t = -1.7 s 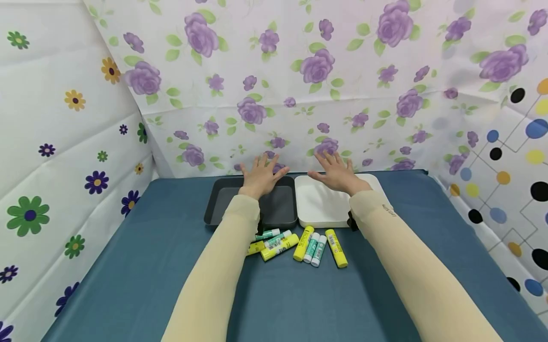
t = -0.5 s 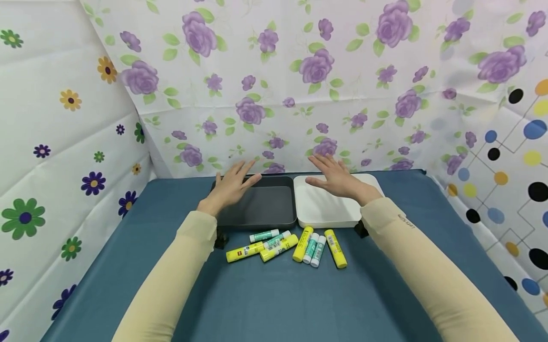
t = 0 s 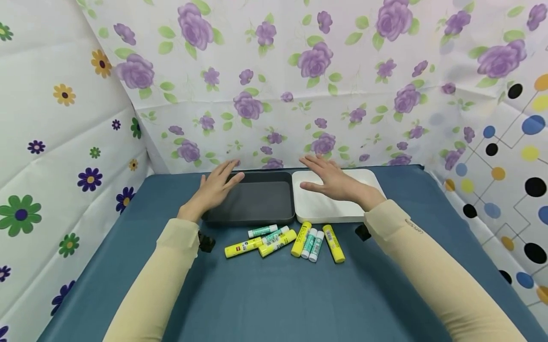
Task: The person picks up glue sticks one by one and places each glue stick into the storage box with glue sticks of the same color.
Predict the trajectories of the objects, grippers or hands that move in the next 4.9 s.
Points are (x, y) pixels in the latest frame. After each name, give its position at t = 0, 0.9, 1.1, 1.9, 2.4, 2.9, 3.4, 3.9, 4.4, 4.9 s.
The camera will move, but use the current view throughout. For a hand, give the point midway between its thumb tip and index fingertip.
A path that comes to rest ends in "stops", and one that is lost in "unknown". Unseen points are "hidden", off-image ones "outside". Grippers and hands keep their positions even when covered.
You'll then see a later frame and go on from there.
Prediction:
left hand: (238, 167) (222, 175) unknown
right hand: (297, 172) (291, 186) (289, 188) (302, 202) (312, 212) (317, 217) (324, 226) (327, 231) (328, 233) (323, 236)

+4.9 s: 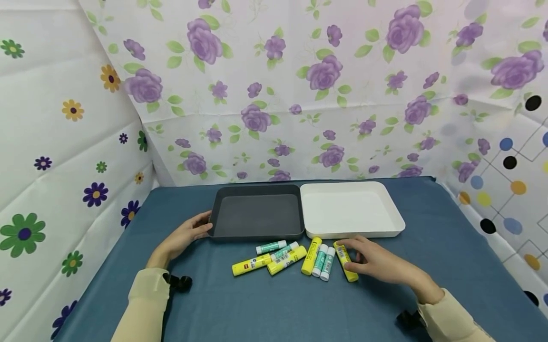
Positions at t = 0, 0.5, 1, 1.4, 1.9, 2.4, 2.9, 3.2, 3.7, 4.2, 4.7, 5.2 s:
yellow glue stick: (346, 261) (345, 261) (346, 261) (350, 260) (348, 258) (351, 240) (347, 221) (348, 211) (347, 201) stops
right hand: (334, 251) (331, 248) (332, 251) (336, 248) (335, 246) (340, 231) (336, 214) (337, 204) (336, 195) (337, 194) (337, 194) (339, 199)

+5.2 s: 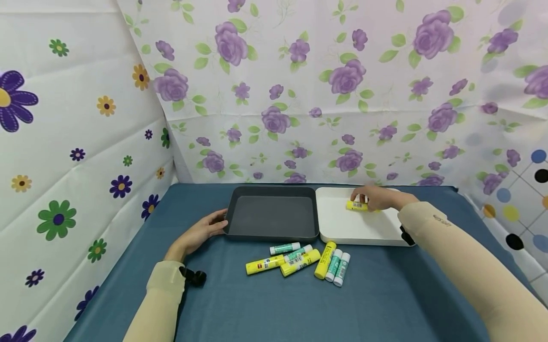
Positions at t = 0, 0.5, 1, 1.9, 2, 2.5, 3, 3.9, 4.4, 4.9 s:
right hand: (356, 204) (354, 203) (355, 202) (356, 200) (357, 198) (358, 195) (355, 189) (353, 196) (355, 200) (353, 208)

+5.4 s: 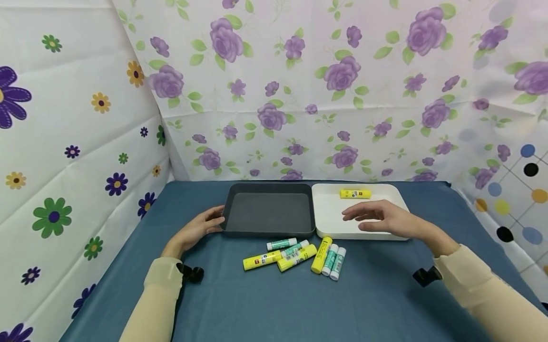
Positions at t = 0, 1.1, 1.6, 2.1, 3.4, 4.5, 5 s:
green and white glue stick: (338, 263) (338, 263) (338, 263) (340, 265) (344, 267) (344, 257) (342, 239)
right hand: (346, 219) (337, 249) (335, 249) (335, 253) (337, 266) (337, 254) (337, 237)

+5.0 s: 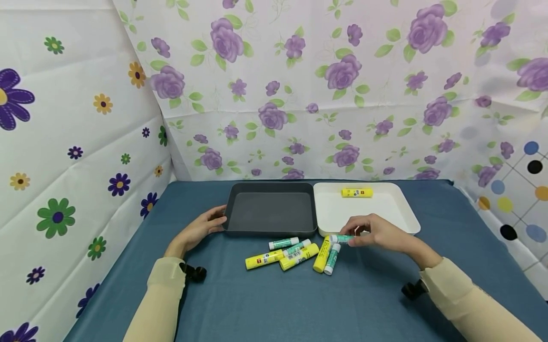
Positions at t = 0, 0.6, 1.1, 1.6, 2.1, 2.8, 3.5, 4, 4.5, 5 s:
green and white glue stick: (344, 238) (331, 207) (306, 187) (292, 187) (281, 189) (280, 193) (280, 198) (282, 200) stops
right hand: (338, 236) (325, 206) (301, 186) (287, 185) (276, 187) (276, 192) (276, 196) (280, 196) (284, 195) (285, 198)

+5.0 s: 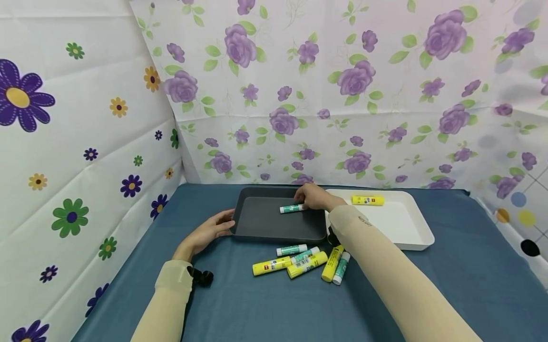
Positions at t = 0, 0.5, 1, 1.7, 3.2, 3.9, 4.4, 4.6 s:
right hand: (294, 203) (295, 201) (295, 199) (306, 194) (335, 234) (341, 254) (339, 258) (339, 259)

